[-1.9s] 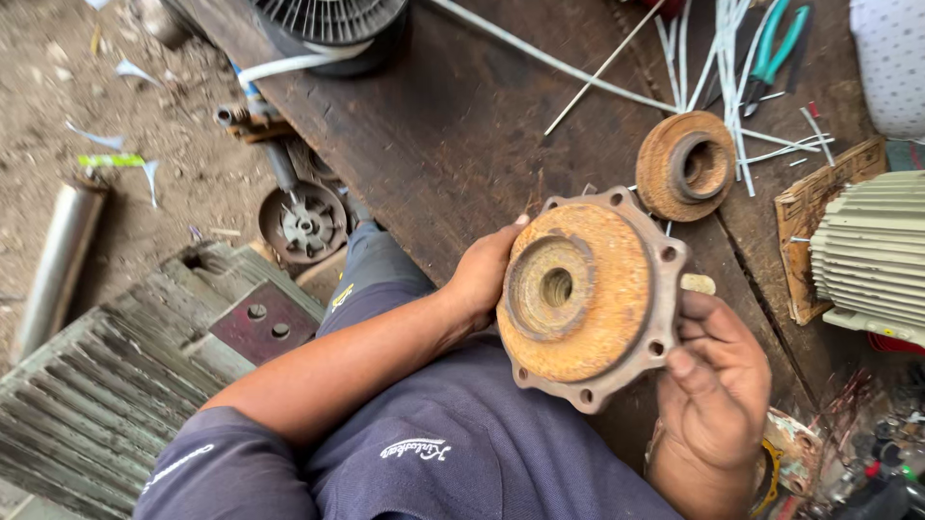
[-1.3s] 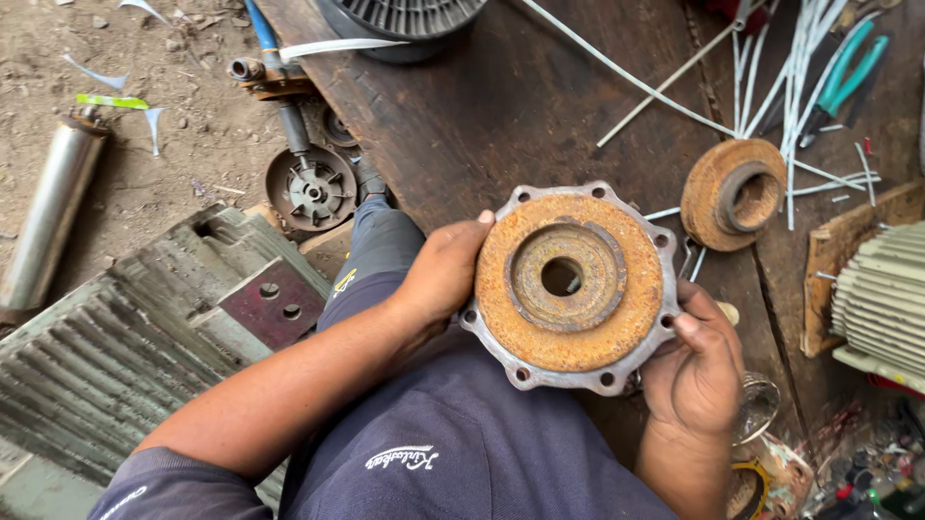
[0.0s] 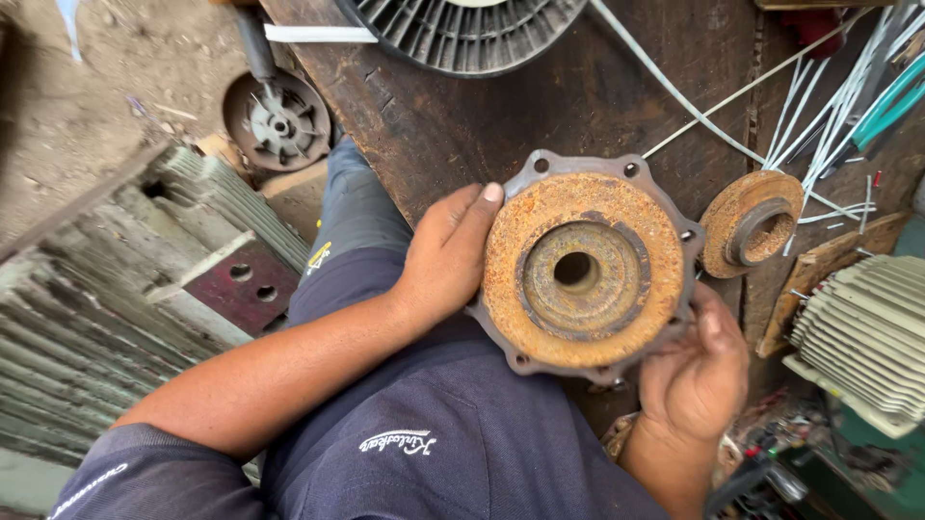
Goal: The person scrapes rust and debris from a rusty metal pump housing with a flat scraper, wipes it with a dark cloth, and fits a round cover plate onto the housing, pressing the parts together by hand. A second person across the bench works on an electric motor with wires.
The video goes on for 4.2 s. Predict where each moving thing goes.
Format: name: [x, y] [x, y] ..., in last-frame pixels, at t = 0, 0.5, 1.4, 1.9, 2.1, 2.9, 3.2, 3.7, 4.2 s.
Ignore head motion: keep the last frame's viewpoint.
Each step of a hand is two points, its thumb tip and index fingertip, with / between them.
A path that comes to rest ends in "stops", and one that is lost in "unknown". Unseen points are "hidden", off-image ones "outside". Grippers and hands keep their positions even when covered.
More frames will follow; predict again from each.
rusty flanged cover plate with bolt holes: [585, 269] [598, 240] [575, 208] [593, 199] [585, 154] [606, 155] [612, 164] [599, 152] [544, 114]
left hand: [495, 189]/[504, 228] [565, 203]/[547, 204] [520, 124]/[492, 143] [546, 224]/[516, 205] [569, 165]/[517, 169] [608, 150]/[556, 132] [611, 167]/[557, 154] [596, 147]/[553, 132] [530, 105]/[506, 89]
right hand: [709, 323]/[684, 287] [624, 285]/[648, 237] [602, 255]/[645, 232] [633, 202]/[699, 171] [581, 213]/[611, 188] [548, 199]/[566, 168] [510, 219]/[541, 179] [551, 263]/[560, 178] [583, 288]/[607, 281]

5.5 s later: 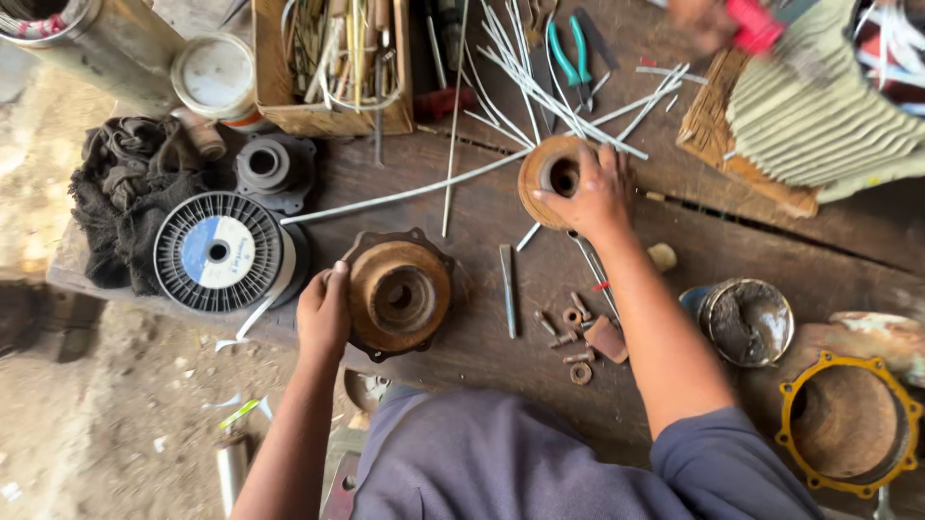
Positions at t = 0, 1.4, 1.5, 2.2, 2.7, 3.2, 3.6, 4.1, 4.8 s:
rusty flanged cover plate with bolt holes: [396, 293] [413, 291] [415, 291] [420, 273] [431, 265] [426, 249] [402, 267] stops
rusty round pump impeller: [565, 181] [520, 262] [492, 273] [498, 269] [483, 265] [477, 263] [435, 267] [426, 272] [420, 274]
left hand: [339, 265]/[350, 272] [390, 309]/[397, 293] [392, 311]/[398, 296] [426, 312]/[420, 271] [437, 307]/[432, 271] [421, 245]/[425, 260] [376, 240]/[403, 240] [370, 249]/[394, 257] [371, 251]/[397, 249]
right hand: [532, 191]/[575, 138] [547, 251]/[542, 219] [513, 270]/[514, 229] [505, 272]/[517, 227] [478, 287]/[501, 215] [489, 343]/[480, 225] [463, 316]/[420, 241] [449, 327]/[400, 243] [432, 327]/[401, 238]

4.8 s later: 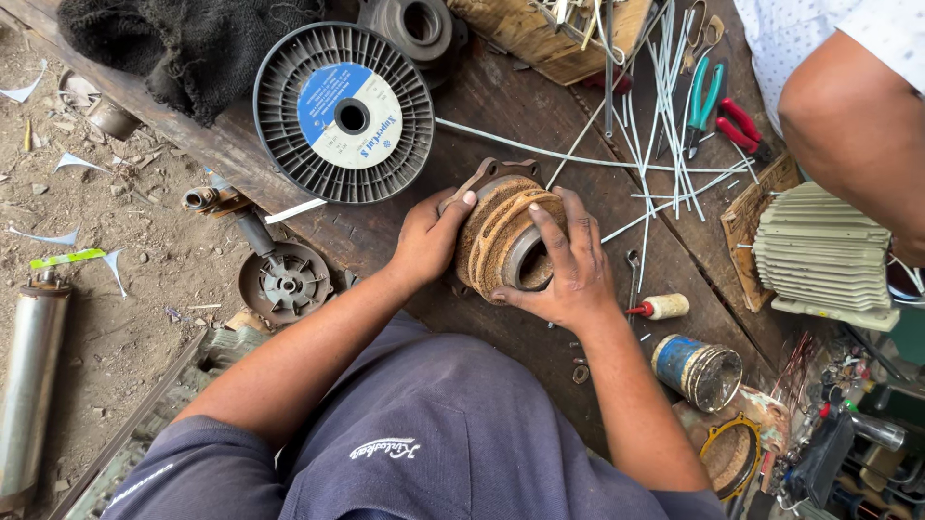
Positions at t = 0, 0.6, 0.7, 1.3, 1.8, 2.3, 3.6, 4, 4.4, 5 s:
rusty flanged cover plate with bolt holes: [488, 224] [491, 221] [491, 222] [493, 222] [493, 226] [488, 229] [490, 217] [489, 218] [470, 212] [481, 205]
rusty round pump impeller: [520, 246] [519, 245] [519, 243] [517, 244] [531, 243] [529, 242] [533, 241] [530, 241] [502, 239] [493, 235]
left hand: [471, 193]/[479, 198] [476, 190]/[493, 195] [473, 192]/[490, 196] [470, 194]/[480, 208] [471, 222]/[487, 220] [466, 230]/[478, 244] [474, 206]/[486, 222] [478, 195]/[490, 214] [468, 207]/[418, 177] [483, 256]/[433, 246]
right hand: [494, 296]/[535, 207] [483, 313]/[515, 217] [476, 308]/[509, 217] [469, 298]/[511, 213] [490, 260]/[579, 196] [478, 276]/[561, 209] [518, 244]/[560, 202] [523, 249]/[566, 196] [521, 229]/[533, 190] [508, 215]/[516, 191]

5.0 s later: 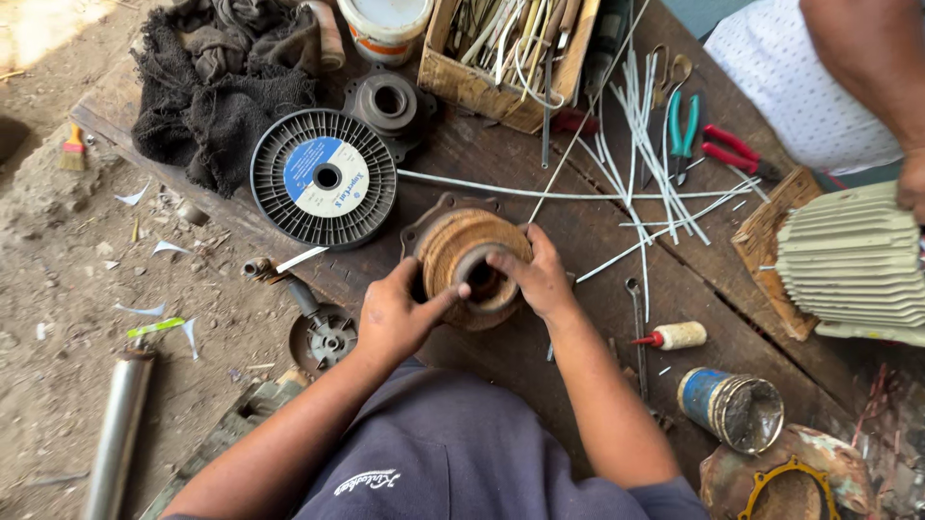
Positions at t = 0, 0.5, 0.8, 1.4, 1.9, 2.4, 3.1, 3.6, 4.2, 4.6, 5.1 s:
rusty flanged cover plate with bolt holes: [454, 248] [454, 248] [454, 248] [454, 248] [454, 248] [454, 248] [454, 248] [480, 267] [508, 274] stops
rusty round pump impeller: [477, 272] [484, 267] [483, 263] [486, 271] [501, 306] [573, 310] [663, 321] [701, 325] [704, 322] [700, 322] [686, 336]
left hand: [464, 291]/[423, 286] [484, 289]/[434, 252] [476, 280]/[439, 236] [479, 260]/[447, 227] [486, 319]/[463, 264] [567, 322]/[540, 281] [516, 282]/[498, 215] [477, 324]/[408, 255] [470, 331]/[423, 298] [462, 331]/[421, 296] [522, 353]/[514, 325]
right hand: [488, 252]/[500, 231] [501, 262]/[512, 250] [494, 271]/[526, 221] [483, 259]/[512, 213] [510, 324]/[546, 268] [553, 353]/[627, 301] [694, 336]/[655, 286] [737, 335]/[689, 296] [742, 340]/[689, 296] [737, 338]/[685, 298] [673, 371]/[719, 305]

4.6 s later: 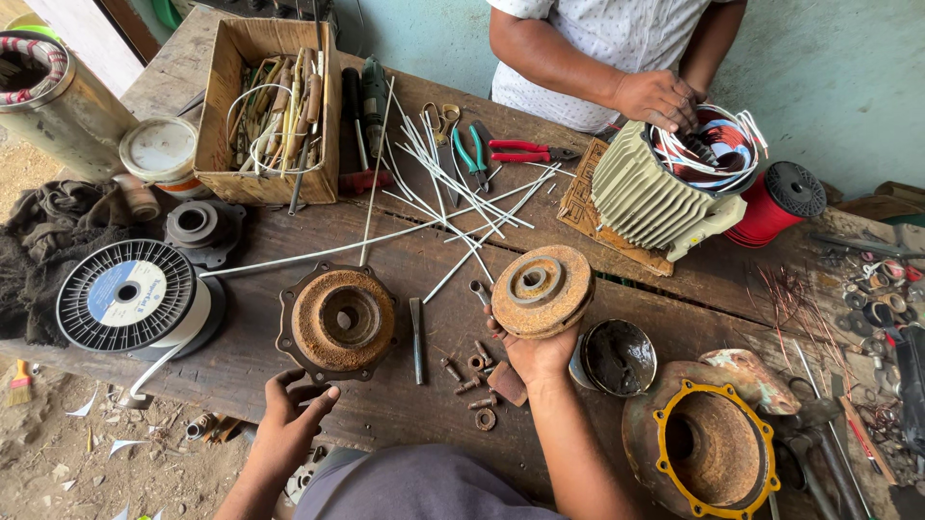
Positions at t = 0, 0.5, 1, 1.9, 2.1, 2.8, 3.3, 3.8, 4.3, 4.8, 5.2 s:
rusty round pump impeller: [541, 292] [500, 304] [416, 346] [428, 321] [465, 327] [485, 338] [459, 327] [397, 336] [393, 337] [398, 314] [391, 315]
left hand: [332, 390]/[297, 376] [366, 382]/[372, 363] [398, 376]/[402, 336] [410, 395]/[402, 322] [375, 390]/[391, 328] [357, 380]/[362, 345] [356, 393]/[363, 332] [373, 345]/[389, 310] [342, 367]/[353, 320] [317, 369]/[292, 306] [320, 370]/[297, 305]
right hand: [576, 292]/[520, 278] [497, 339]/[521, 267] [436, 398]/[406, 311] [458, 350]/[464, 282] [483, 349]/[487, 286] [479, 341]/[479, 291] [477, 328]/[470, 285] [410, 357]/[426, 297] [419, 375]/[424, 302] [409, 343]/[408, 280] [399, 346]/[397, 282]

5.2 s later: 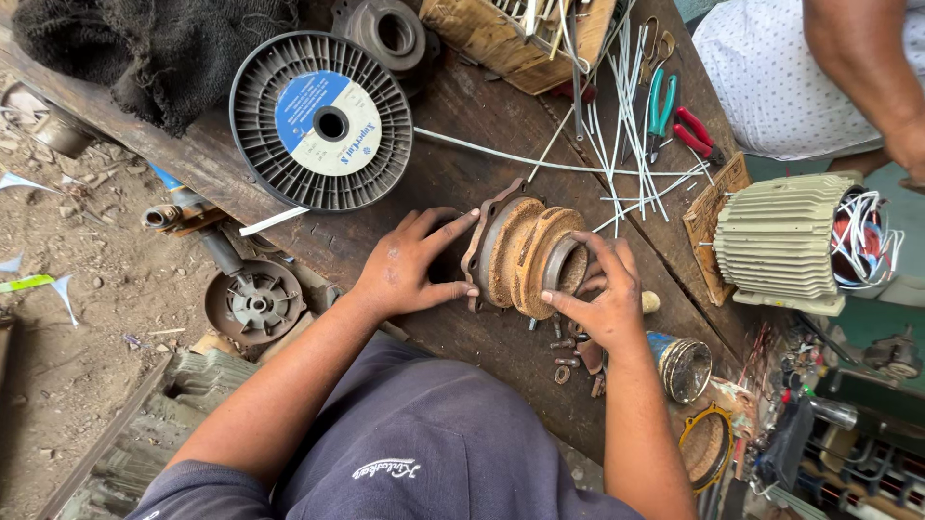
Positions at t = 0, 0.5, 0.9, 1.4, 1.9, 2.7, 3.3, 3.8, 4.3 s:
rusty round pump impeller: [551, 263] [559, 264] [560, 263] [558, 263] [551, 261] [540, 261] [533, 256] stops
left hand: [473, 292]/[473, 211] [476, 293]/[479, 214] [477, 294]/[481, 212] [479, 295]/[481, 212] [509, 241]/[488, 176] [495, 234]/[491, 224] [489, 209]/[497, 231] [491, 205]/[501, 227] [478, 209]/[496, 226]
right hand: [545, 297]/[576, 235] [560, 299]/[589, 238] [562, 296]/[587, 234] [557, 321]/[595, 225] [546, 324]/[572, 206] [513, 310]/[571, 217] [497, 275]/[576, 223] [492, 284]/[567, 219] [485, 269]/[562, 219]

